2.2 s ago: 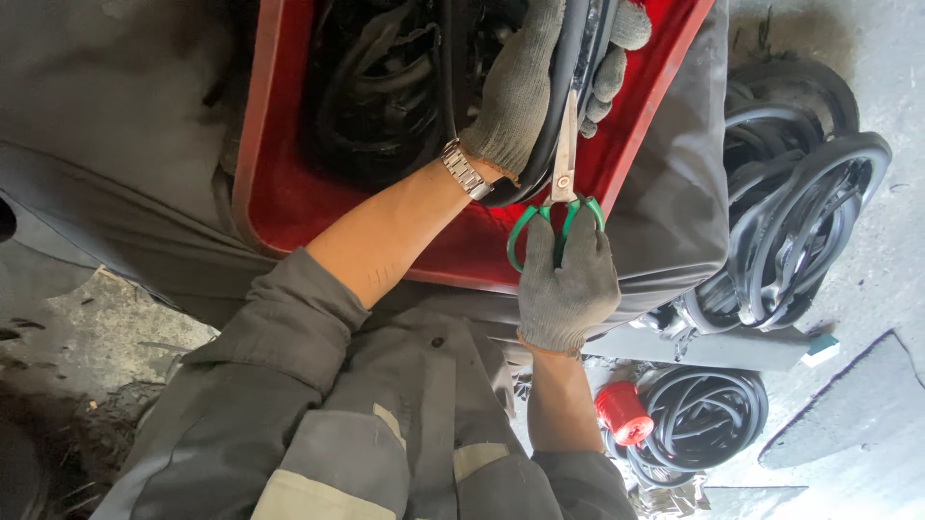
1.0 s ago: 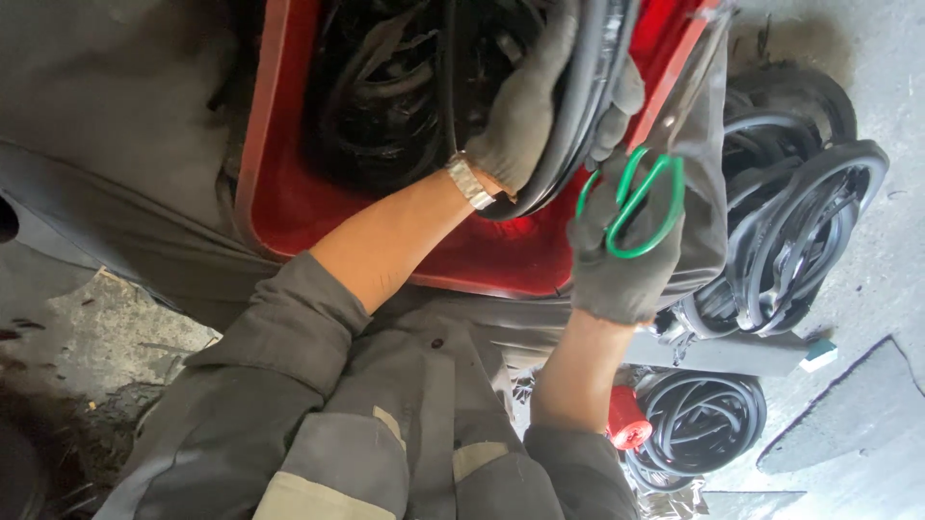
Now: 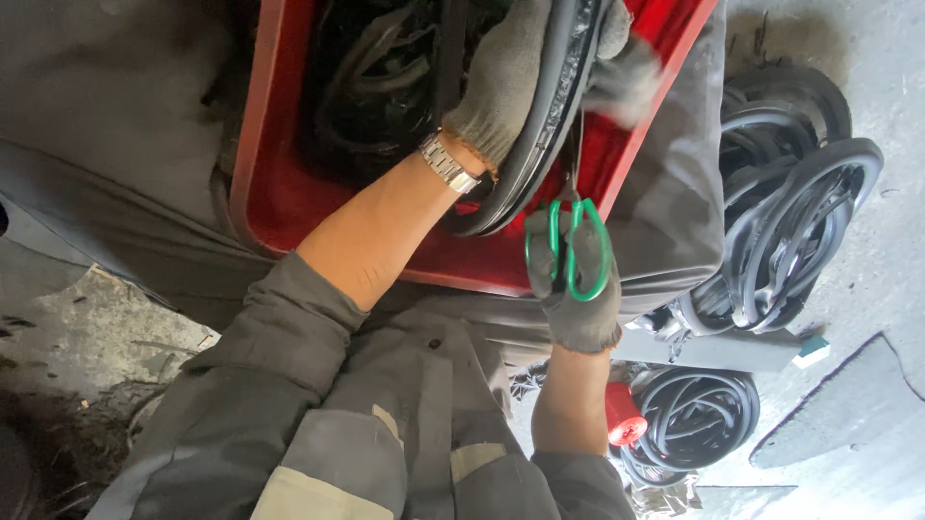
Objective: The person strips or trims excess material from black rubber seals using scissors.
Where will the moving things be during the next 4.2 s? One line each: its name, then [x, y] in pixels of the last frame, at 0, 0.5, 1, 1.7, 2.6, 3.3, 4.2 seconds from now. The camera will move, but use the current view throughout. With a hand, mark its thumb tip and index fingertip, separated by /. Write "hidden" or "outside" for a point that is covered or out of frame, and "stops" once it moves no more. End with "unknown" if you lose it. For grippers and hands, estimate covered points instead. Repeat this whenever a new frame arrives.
green-handled scissors: [571, 191] [561, 232] [545, 204] [549, 200] [551, 190] [552, 201] [570, 241]
left hand: outside/[598, 13] outside/[600, 30] outside/[602, 39] outside/[602, 39] outside/[600, 39] stops
right hand: [592, 225]/[545, 218] [552, 266]/[565, 244] [520, 236]/[552, 225] [531, 231]/[562, 211] [527, 220]/[561, 210] [534, 237]/[563, 219] [566, 276]/[570, 253]

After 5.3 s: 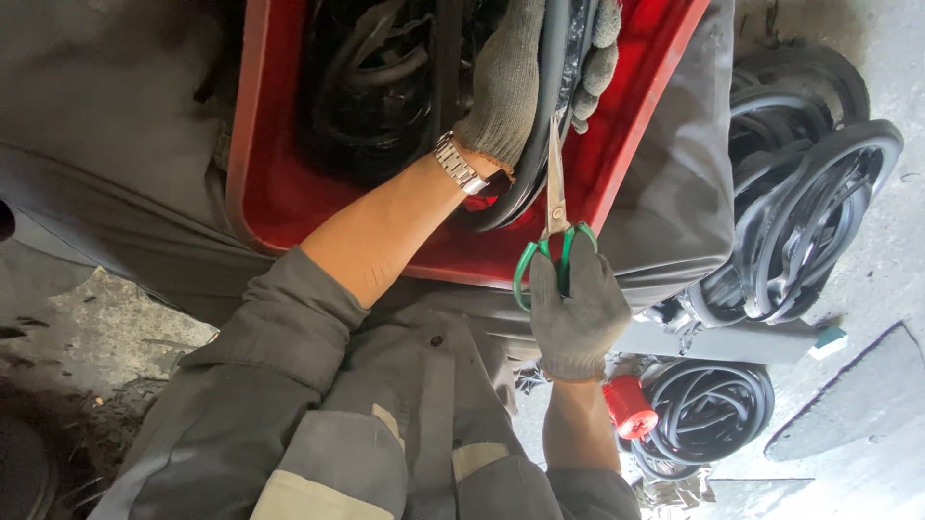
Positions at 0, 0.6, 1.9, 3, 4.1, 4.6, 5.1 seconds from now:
green-handled scissors: [556, 215] [557, 205] [576, 168] [620, 95] [721, 122] [637, 142] [687, 221]
black rubber seal ring: [558, 79] [559, 82] [566, 83] [581, 75] [593, 79] [564, 81] [557, 86]
left hand: outside/[593, 17] outside/[598, 22] outside/[596, 56] [569, 16]/[597, 78] [571, 1]/[611, 102] outside/[589, 7] outside
right hand: [541, 254]/[575, 227] [535, 239]/[569, 227] [552, 210]/[596, 187] [601, 151]/[632, 140] [768, 61]/[730, 75] [561, 166]/[589, 159] [600, 209]/[598, 210]

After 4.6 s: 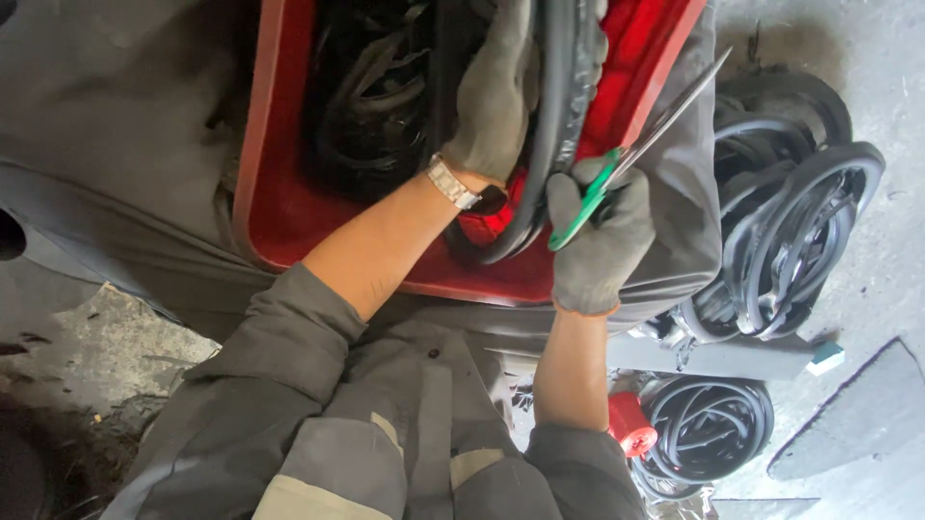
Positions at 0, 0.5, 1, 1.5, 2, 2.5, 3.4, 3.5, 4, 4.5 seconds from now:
green-handled scissors: [630, 157] [678, 230] [585, 131] [545, 242] [546, 227] [538, 205] [541, 199] [540, 193] [541, 174] [551, 192]
black rubber seal ring: [561, 101] [553, 103] [544, 53] [536, 62] [562, 74] [551, 81] [548, 79] [549, 78] [548, 72] [553, 68]
left hand: outside/[583, 35] outside/[633, 3] outside/[581, 25] outside/[583, 33] outside/[595, 61] outside/[587, 26] outside/[582, 34] stops
right hand: [559, 180]/[585, 173] [596, 219]/[595, 221] [525, 146]/[554, 155] [529, 271]/[539, 256] [529, 252]/[553, 228] [517, 230]/[550, 208] [522, 227]/[557, 201] [517, 221]/[554, 195] [514, 200]/[553, 184] [530, 221]/[569, 193]

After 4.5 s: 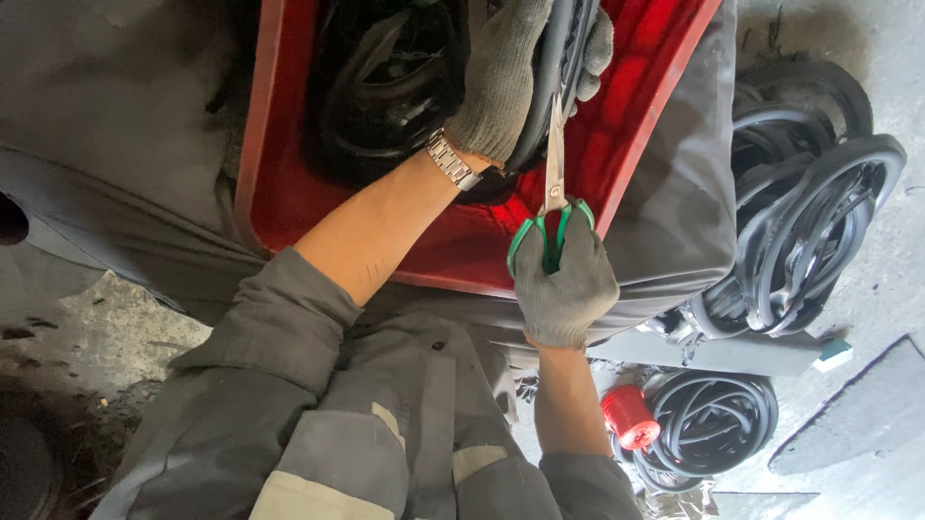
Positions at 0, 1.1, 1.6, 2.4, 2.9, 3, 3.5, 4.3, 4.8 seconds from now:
green-handled scissors: [555, 194] [556, 172] [557, 166] [579, 148] [605, 120] [609, 113] [594, 139] [536, 203] [549, 176]
black rubber seal ring: [558, 65] [559, 66] [558, 66] [568, 71] [584, 69] [586, 71] [570, 72] [537, 73] [550, 73]
left hand: outside/[587, 28] [540, 2]/[592, 24] outside/[583, 42] [557, 24]/[593, 63] [574, 35]/[602, 62] [569, 43]/[612, 36] outside/[623, 49] outside/[569, 16] outside/[588, 29]
right hand: [533, 223]/[574, 194] [530, 206]/[570, 186] [532, 199]/[576, 179] [552, 186]/[583, 180] [583, 165]/[611, 156] [586, 158]/[609, 150] [574, 177]/[601, 158] [515, 234]/[555, 202] [523, 212]/[566, 184]

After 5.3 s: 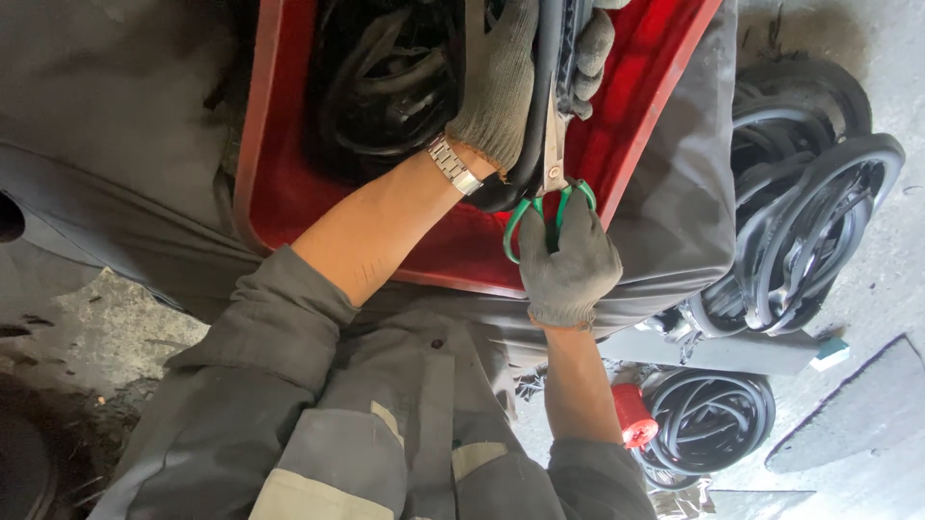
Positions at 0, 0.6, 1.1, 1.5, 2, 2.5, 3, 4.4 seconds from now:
green-handled scissors: [554, 173] [551, 160] [560, 158] [565, 192] [564, 177] [567, 163] [571, 156] [582, 140]
black rubber seal ring: [551, 69] [556, 70] [553, 68] [556, 74] [554, 76] [556, 76] [575, 72] [585, 68]
left hand: outside/[595, 7] outside/[597, 25] outside/[588, 47] outside/[600, 30] outside/[613, 37] outside/[608, 39] [560, 4]/[621, 54] [534, 58]/[580, 61]
right hand: [530, 206]/[567, 186] [519, 198]/[570, 173] [534, 194]/[575, 173] [547, 223]/[574, 203] [545, 211]/[572, 203] [546, 196]/[581, 182] [541, 192]/[587, 169] [547, 181]/[593, 161]

